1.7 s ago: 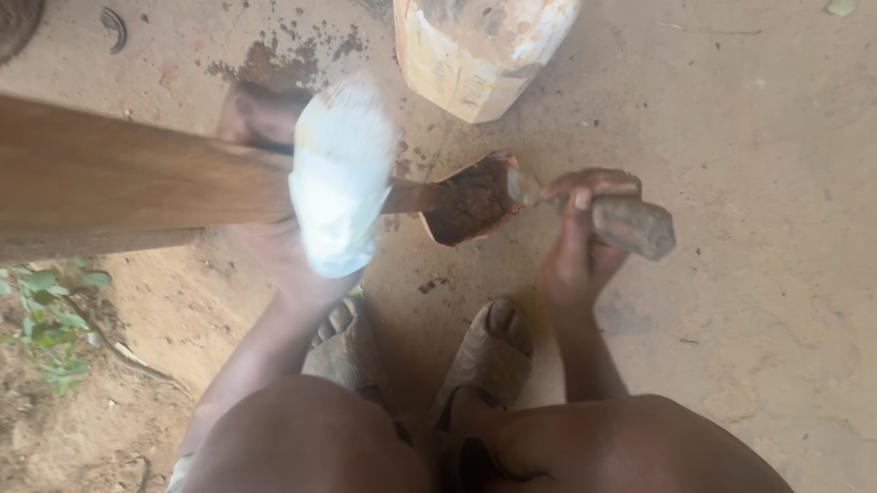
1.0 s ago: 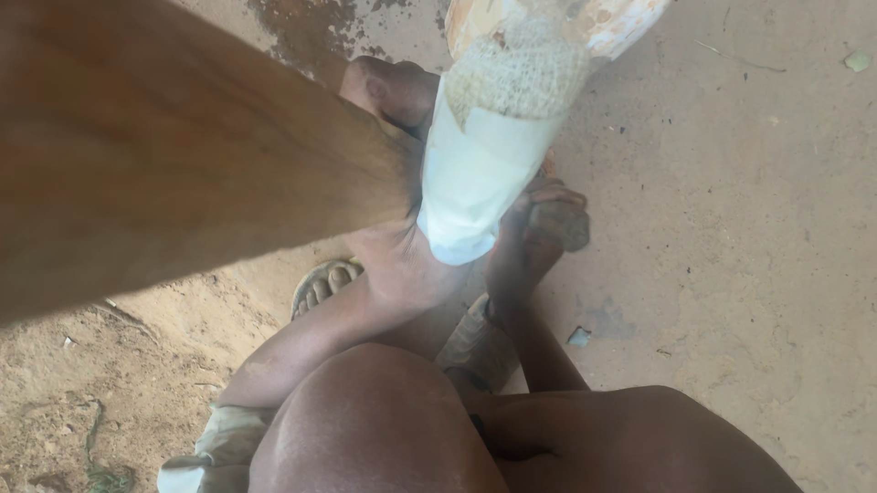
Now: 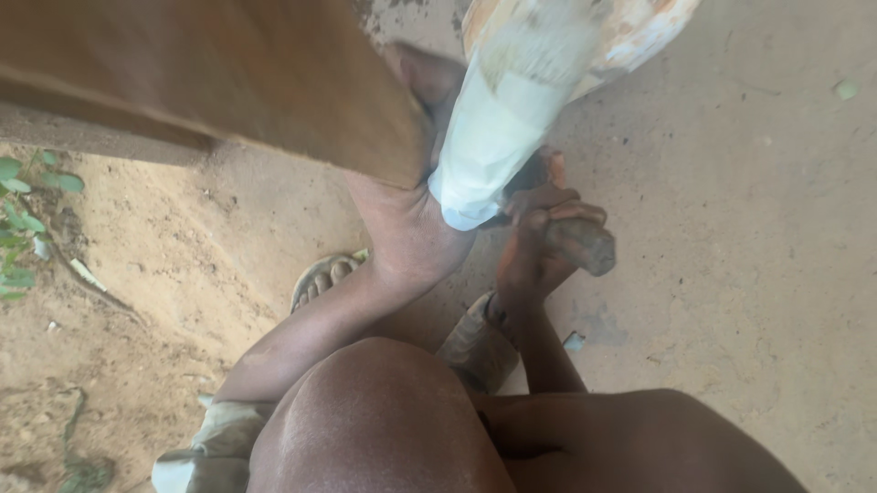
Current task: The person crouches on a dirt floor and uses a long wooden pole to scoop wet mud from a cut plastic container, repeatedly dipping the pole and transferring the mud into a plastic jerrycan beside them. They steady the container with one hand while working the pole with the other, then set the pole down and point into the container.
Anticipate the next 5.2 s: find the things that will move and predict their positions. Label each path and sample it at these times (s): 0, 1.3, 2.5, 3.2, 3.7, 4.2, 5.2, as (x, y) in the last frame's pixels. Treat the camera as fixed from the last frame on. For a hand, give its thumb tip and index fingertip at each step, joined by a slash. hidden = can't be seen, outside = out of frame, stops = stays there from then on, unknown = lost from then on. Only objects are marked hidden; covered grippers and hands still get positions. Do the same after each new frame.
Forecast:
long wooden stick: (308, 82) (287, 133) (358, 191) (315, 201) (303, 206) (362, 214) (377, 357)
metal chisel with grey handle: (569, 236) (538, 252) (492, 262) (473, 269) (572, 259) (594, 245) (548, 244)
left hand: (498, 119)/(464, 115) (425, 114)/(385, 86) (261, 145)/(254, 136) (175, 165)/(200, 202) (124, 185)/(178, 203) (212, 292)/(249, 240) (479, 334)/(431, 365)
right hand: (533, 218)/(556, 215) (521, 233)/(557, 217) (444, 258)/(470, 243) (431, 261)/(469, 244) (549, 250)/(562, 237) (587, 248)/(606, 237) (518, 237)/(528, 221)

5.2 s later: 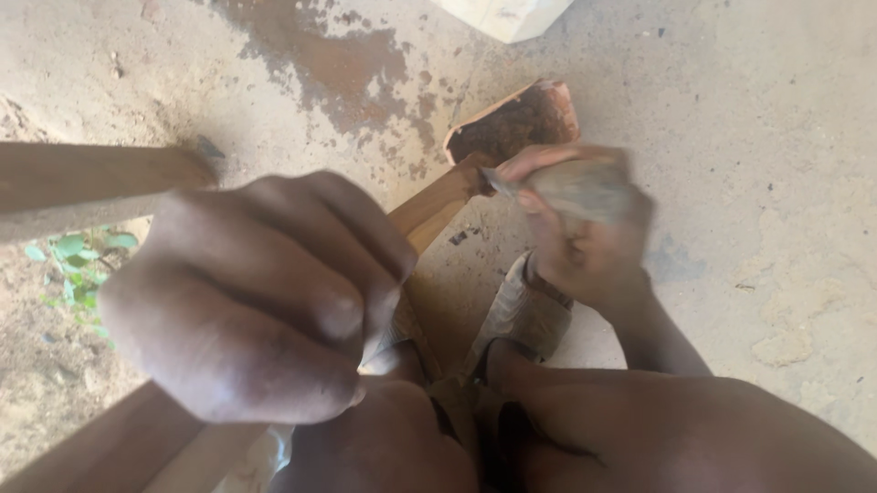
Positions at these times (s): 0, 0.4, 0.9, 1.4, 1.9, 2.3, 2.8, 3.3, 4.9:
long wooden stick: (226, 445) (183, 402) (237, 357) (146, 473) (304, 248) (295, 242) (274, 247) (283, 222) hidden
metal chisel with grey handle: (562, 188) (573, 156) (570, 176) (537, 187) (652, 157) (664, 158) (669, 201) (569, 223) hidden
left hand: (359, 388)/(347, 412) (323, 390)/(341, 357) (345, 361)/(362, 330) (260, 404)/(282, 400) (221, 432)/(214, 385) (207, 429)/(219, 371) (180, 404)/(177, 362) (165, 384)/(190, 329) (589, 69)/outside
right hand: (526, 187)/(529, 167) (540, 156)/(535, 148) (555, 170)/(562, 157) (515, 182)/(523, 163) (703, 150)/(701, 134) (714, 160)/(710, 147) (719, 216)/(713, 206) (591, 299)/(581, 288) outside

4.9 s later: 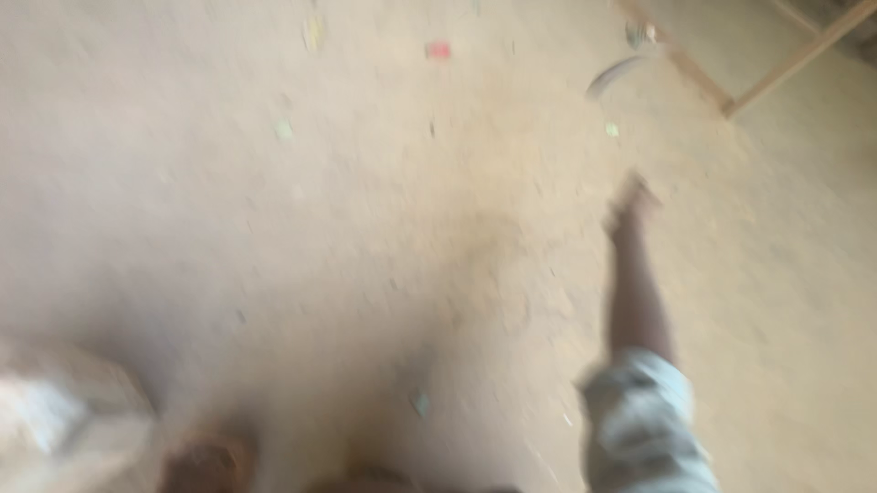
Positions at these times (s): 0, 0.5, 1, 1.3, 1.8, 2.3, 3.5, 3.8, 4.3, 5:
long wooden stick: hidden hidden hidden outside (132, 311) (281, 286) (167, 310) (235, 311) (233, 310) (232, 298)
small cut plastic container of brown paste: (206, 466) (206, 466) (206, 466) (206, 466) (206, 466) (206, 466) (188, 441) (190, 443) (196, 438) (213, 446)
right hand: (600, 159)/(642, 170) (469, 355)/(485, 317) outside/(118, 456) outside (124, 343)/(114, 342) (262, 297)/(270, 292) (152, 345)/(146, 341) (225, 280)/(178, 312) (224, 266)/(209, 323) (245, 305)/(218, 282)

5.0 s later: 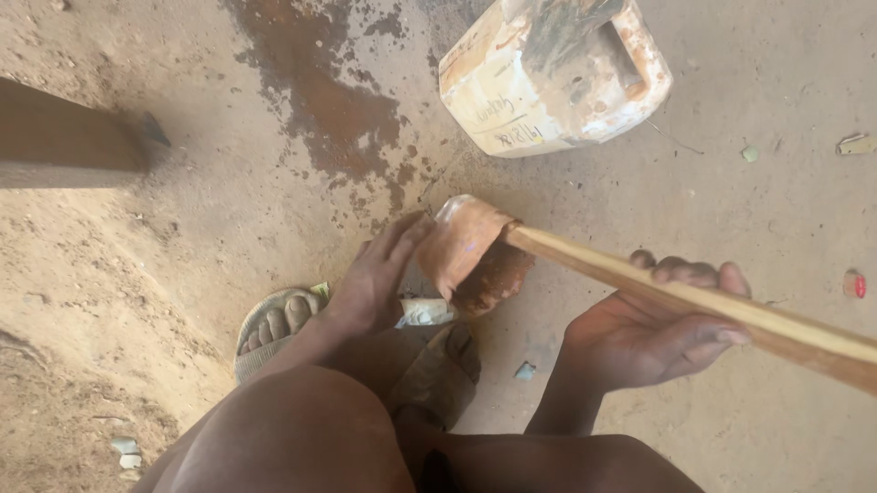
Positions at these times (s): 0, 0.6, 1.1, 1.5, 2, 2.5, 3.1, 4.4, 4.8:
long wooden stick: (706, 307) (676, 330) (703, 252) (696, 242) (660, 197) (690, 291) (666, 256) (636, 198) hidden
small cut plastic container of brown paste: (476, 255) (471, 247) (471, 247) (471, 247) (471, 247) (471, 247) (471, 247) (471, 247) (463, 275)
left hand: (408, 297)/(426, 222) (387, 276)/(401, 220) (381, 269)/(357, 203) (384, 280)/(360, 216) (383, 272)/(359, 204) (404, 280)/(392, 206) (708, 222)/(726, 132) (785, 216)/(785, 177) outside
right hand: (721, 337)/(708, 280) (755, 373)/(723, 334) (720, 259)/(653, 253) (705, 241)/(687, 191) (686, 215)/(603, 222) (769, 327)/(752, 290) (618, 155)/(563, 141) (616, 143)/(584, 135) (566, 203)/(551, 181)

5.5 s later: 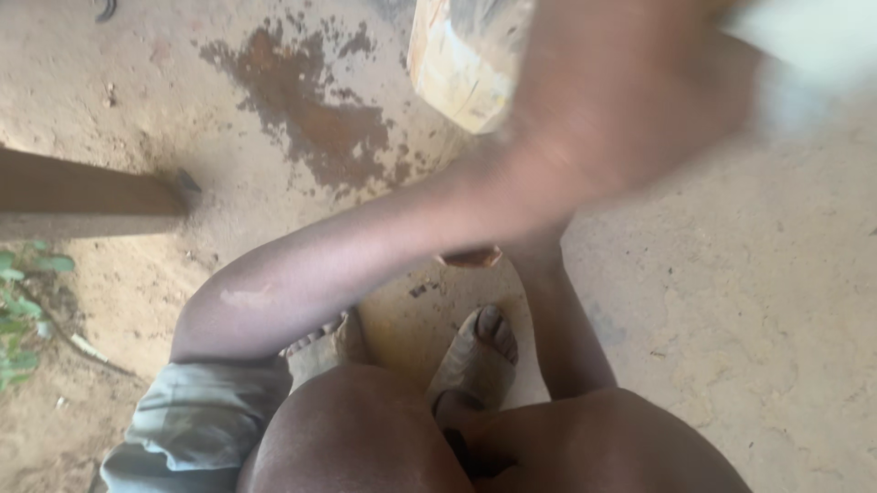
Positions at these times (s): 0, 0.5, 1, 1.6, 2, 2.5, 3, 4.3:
long wooden stick: hidden (514, 178) (588, 64) (713, 142) (542, 96) (611, 101) (677, 114) (517, 57)
small cut plastic container of brown paste: (470, 252) (453, 230) (436, 247) (417, 230) (422, 249) (406, 230) (405, 232) (439, 256)
left hand: (770, 122)/(757, 24) (640, 104)/(616, 34) (642, 160)/(628, 27) (695, 227)/(710, 72) (580, 198)/(599, 82) (652, 142)/(630, 27) (628, 159)/(623, 88) (585, 109)/(545, 51)
right hand: (526, 146)/(520, 125) (518, 191)/(482, 192) (501, 178)/(481, 173) (501, 212)/(480, 207) (481, 158)/(459, 161) (487, 209)/(472, 200) (478, 189)/(466, 181) (450, 157)/(444, 148)

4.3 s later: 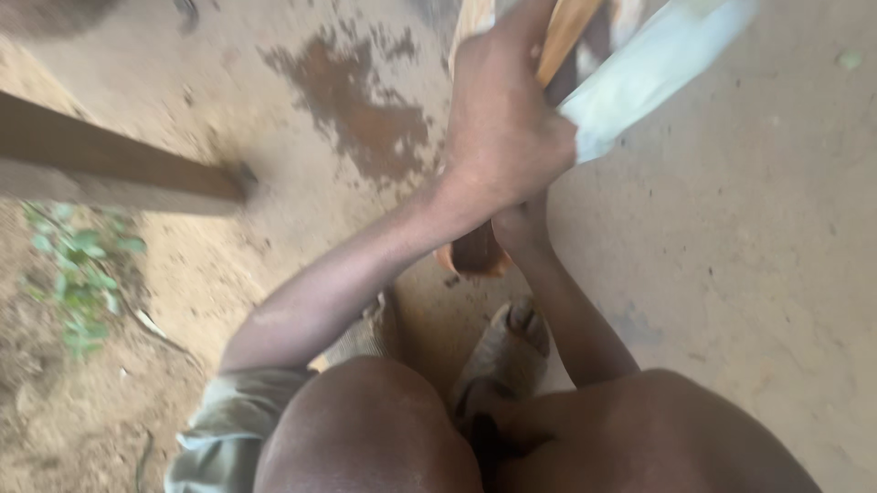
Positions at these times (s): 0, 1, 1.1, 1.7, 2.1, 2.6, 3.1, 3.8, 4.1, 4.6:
long wooden stick: (562, 41) (272, 188) (289, 182) (722, 209) (717, 240) (746, 283) (708, 292) (591, 297) (575, 261) (583, 266)
small cut plastic container of brown paste: (474, 249) (463, 230) (463, 230) (497, 145) stops
left hand: (627, 89)/(589, 34) (108, 168)/(167, 138) (152, 166)/(181, 132) (633, 191)/(789, 72) (507, 239)/(514, 201) (466, 274)/(497, 233) (540, 321)/(567, 274) (580, 290)/(600, 246) (548, 300)/(570, 240) (419, 208)/(472, 185)
right hand: (488, 151)/(482, 144) (441, 288)/(501, 230) (433, 272)/(489, 223) (588, 165)/(610, 147) (786, 220)/(747, 238) outside/(817, 308) (786, 304)/(745, 300) (602, 301)/(625, 279) (558, 282)/(576, 259) (578, 263)/(586, 233)

